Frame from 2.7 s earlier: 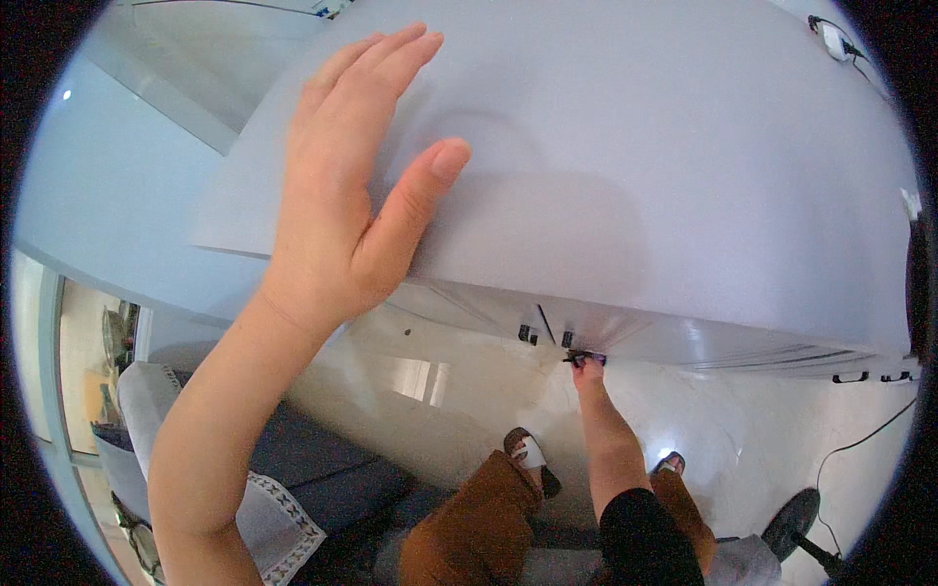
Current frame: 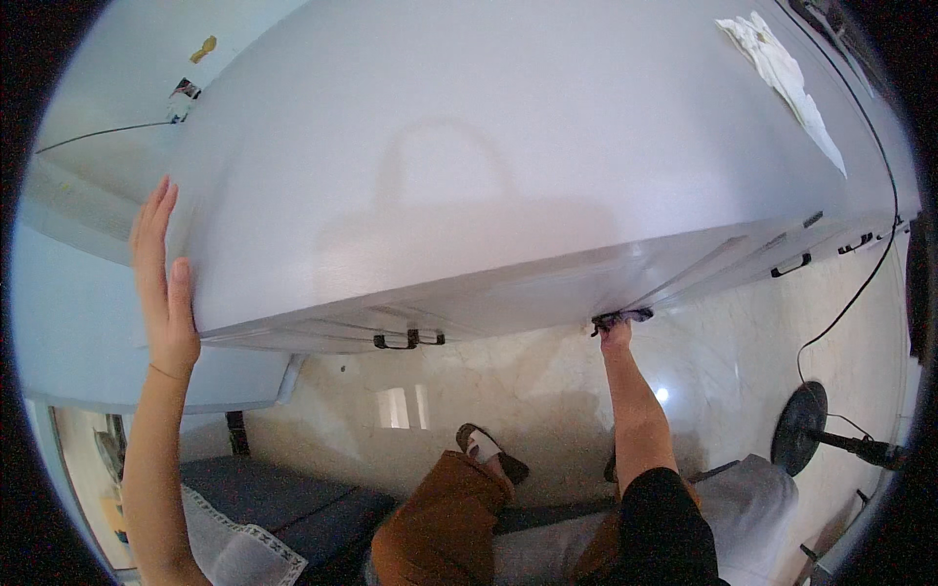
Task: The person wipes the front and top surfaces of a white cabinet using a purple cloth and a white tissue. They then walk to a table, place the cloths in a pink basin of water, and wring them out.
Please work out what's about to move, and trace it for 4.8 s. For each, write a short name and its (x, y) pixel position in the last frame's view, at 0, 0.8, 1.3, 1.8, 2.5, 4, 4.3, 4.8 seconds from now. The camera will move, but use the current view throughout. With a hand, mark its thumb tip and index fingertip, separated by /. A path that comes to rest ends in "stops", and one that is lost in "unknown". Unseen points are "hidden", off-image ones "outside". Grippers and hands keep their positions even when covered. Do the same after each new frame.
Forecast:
purple and gray cloth: (621, 318) (606, 322) (588, 319) (562, 331) (458, 331) (329, 387) (264, 247) (743, 330)
left hand: (187, 251)/(177, 181) (217, 205)/(200, 138) (227, 180)/(199, 105) (137, 230)/(121, 206) (149, 213)/(132, 188) (161, 254)/(133, 226) (177, 309)/(136, 264) (610, 415)/(674, 199)
right hand: (624, 309)/(615, 301) (611, 313)/(602, 306) (589, 311)/(583, 306) (559, 335)/(559, 325) (479, 305)/(478, 297) (307, 398)/(297, 364) (299, 284)/(262, 257) (761, 342)/(770, 319)

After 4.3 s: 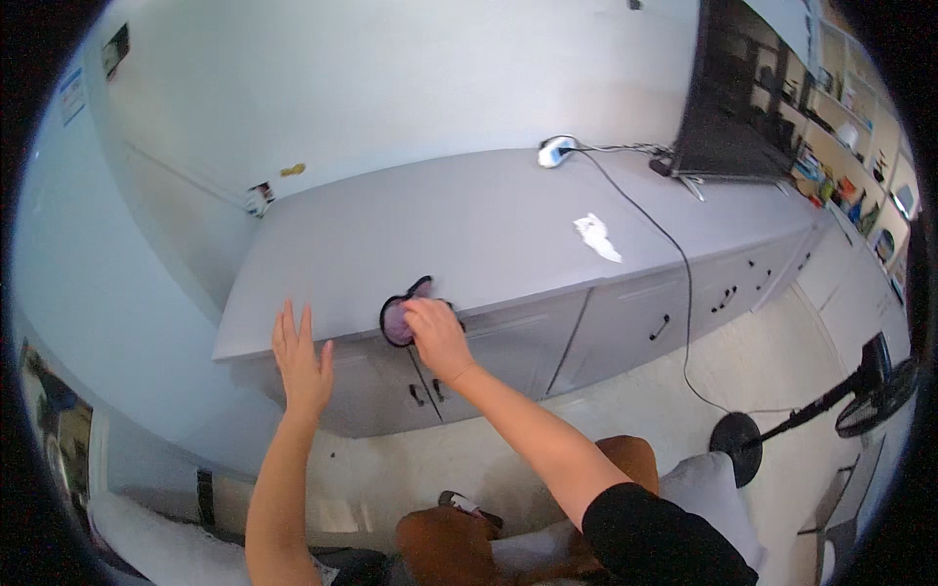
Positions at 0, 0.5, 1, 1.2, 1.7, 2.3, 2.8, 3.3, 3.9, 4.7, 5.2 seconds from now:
purple and gray cloth: (402, 316) (593, 354) (492, 257) (486, 251) stops
white tissue: (596, 236) (596, 236) (596, 236) (590, 229) (541, 444) (529, 521) (562, 491) (549, 472) (595, 325) (550, 321) (564, 317)
left hand: (323, 343)/(306, 309) (528, 337)/(527, 290) (473, 259)/(469, 226) (480, 267)/(445, 223) (527, 457)/(512, 435) (505, 529)/(492, 528) (564, 540)/(578, 535) (550, 518)/(563, 511) (428, 416)/(436, 394) (344, 293)/(326, 265) (344, 295)/(324, 266)
right hand: (421, 330)/(416, 314) (600, 351)/(602, 341) (607, 281)/(603, 270) (589, 254)/(591, 238) (552, 424)/(547, 421) (538, 523)/(532, 512) (565, 469)/(559, 460) (548, 467)/(531, 469) (601, 316)/(590, 315) (504, 322)/(536, 305) (532, 321)/(562, 303)

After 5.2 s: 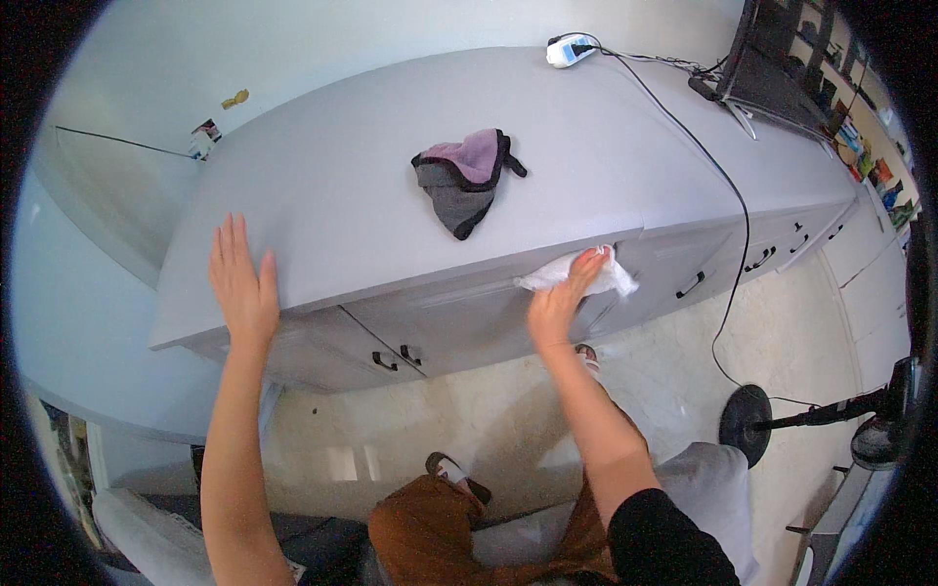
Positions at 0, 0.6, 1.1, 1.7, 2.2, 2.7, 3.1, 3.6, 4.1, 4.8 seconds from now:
white tissue: (582, 272) (569, 278) (558, 289) (546, 289) (390, 306) (333, 323) (220, 339) (441, 313) (413, 330) (467, 324)
left hand: (266, 253)/(240, 218) (269, 251)/(240, 215) (267, 254)/(238, 217) (267, 255)/(236, 218) (254, 261)/(219, 230) (245, 411)/(223, 404) (244, 417)/(223, 409) (188, 386)/(166, 374) (201, 282)/(168, 265) (205, 268)/(175, 256)
right hand: (537, 275)/(580, 252) (519, 279)/(575, 258) (523, 283)/(525, 272) (513, 295)/(500, 279) (387, 324)/(386, 303) (323, 344)/(298, 327) (213, 341)/(200, 321) (418, 327)/(411, 312) (398, 344)/(383, 330) (439, 342)/(430, 326)

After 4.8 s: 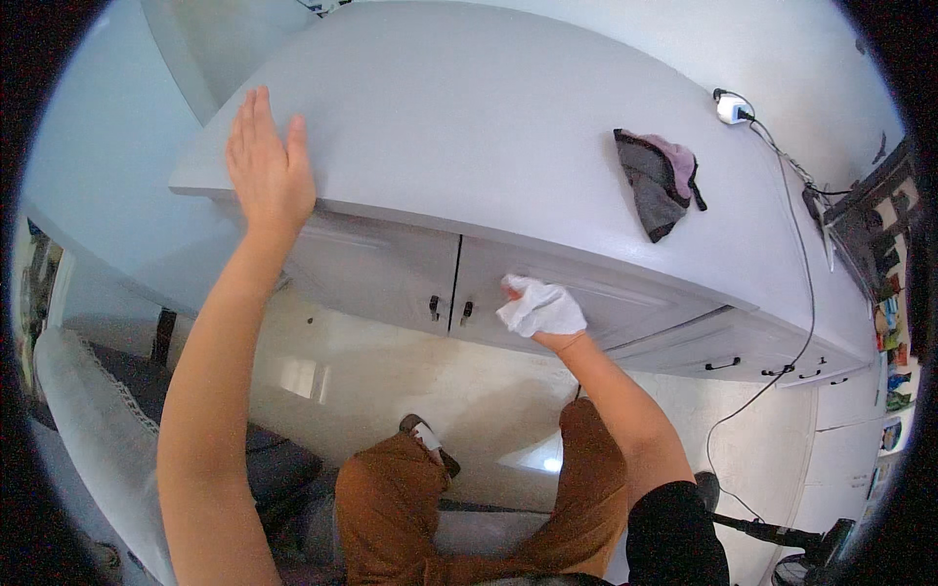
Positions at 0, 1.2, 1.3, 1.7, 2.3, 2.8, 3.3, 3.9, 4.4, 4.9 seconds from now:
white tissue: (541, 308) (519, 348) (536, 346) (611, 345) (652, 328) (557, 349) (502, 351) (523, 341) (515, 307) (431, 236)
left hand: (296, 118)/(261, 87) (272, 123)/(248, 94) (271, 123)/(248, 95) (254, 123)/(233, 97) (255, 123)/(234, 94) (270, 122)/(246, 90) (281, 127)/(260, 90) (286, 136)/(263, 90) (296, 138)/(257, 93) (308, 133)/(263, 87)
right hand: (505, 313)/(500, 293) (502, 337)/(492, 324) (520, 335)/(508, 321) (558, 327)/(567, 310) (603, 307)/(635, 289) (569, 343)/(583, 350) (533, 342)/(521, 327) (546, 320)/(533, 305) (543, 290)/(522, 266) (376, 268)/(371, 239)

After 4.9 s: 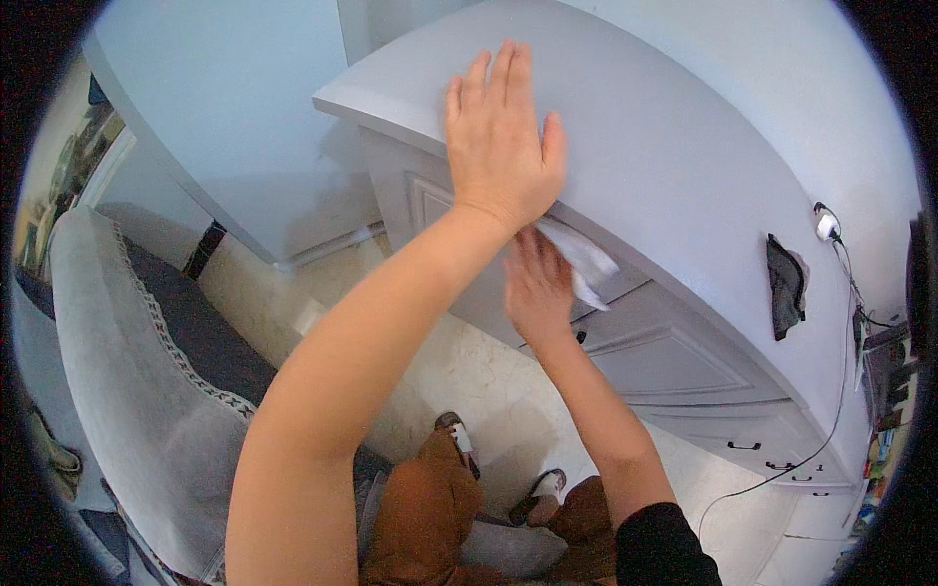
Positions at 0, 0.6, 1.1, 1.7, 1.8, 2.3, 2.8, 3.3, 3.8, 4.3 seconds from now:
white tissue: (580, 261) (497, 232) (484, 222) (502, 245) (440, 187) (449, 286) (398, 225) (436, 295) (542, 306) (485, 327)
left hand: (551, 122)/(526, 49) (527, 258)/(511, 216) (517, 232)/(481, 199) (544, 267)/(516, 224) (507, 214)/(462, 172) (441, 262)/(448, 263) (433, 235)/(421, 229) (426, 276)/(442, 272) (582, 331)/(569, 306) (485, 312)/(499, 305)
right hand: (513, 272)/(519, 241) (543, 287)/(533, 205) (708, 232)/(718, 183) (698, 234)/(700, 196) (701, 236)/(704, 200) (709, 237)/(707, 201) (718, 238)/(715, 199) (725, 240)/(721, 201) (721, 238)/(717, 200) (712, 246)/(709, 206)

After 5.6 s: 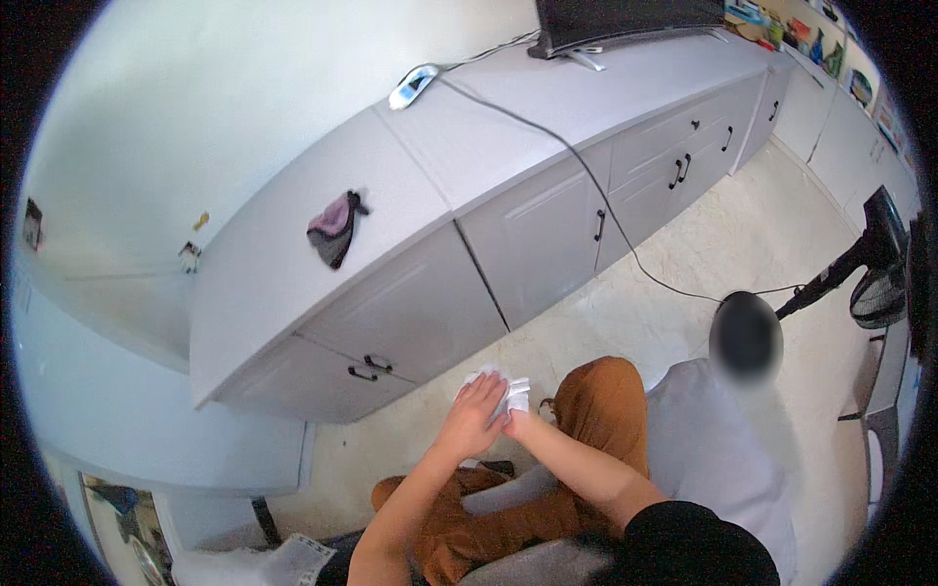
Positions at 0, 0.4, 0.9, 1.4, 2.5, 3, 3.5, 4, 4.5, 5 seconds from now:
white tissue: (506, 391) (571, 266) (503, 243) (485, 232) (576, 234) (542, 267) (570, 246) (556, 303) (528, 289) (498, 344)
left hand: (495, 411)/(500, 381) (462, 220)/(475, 186) (493, 194)/(490, 155) (480, 183)/(489, 146) (478, 184)/(488, 144) (471, 185)/(474, 148) (469, 180)/(471, 144) stops
right hand: (505, 368)/(485, 368) (561, 260)/(559, 257) (476, 248)/(491, 231) (455, 243)/(463, 219) (565, 229)/(577, 229) (514, 268)/(527, 261) (547, 244)/(563, 239) (566, 296)/(561, 295) (502, 288)/(512, 286) (523, 330)/(514, 323)

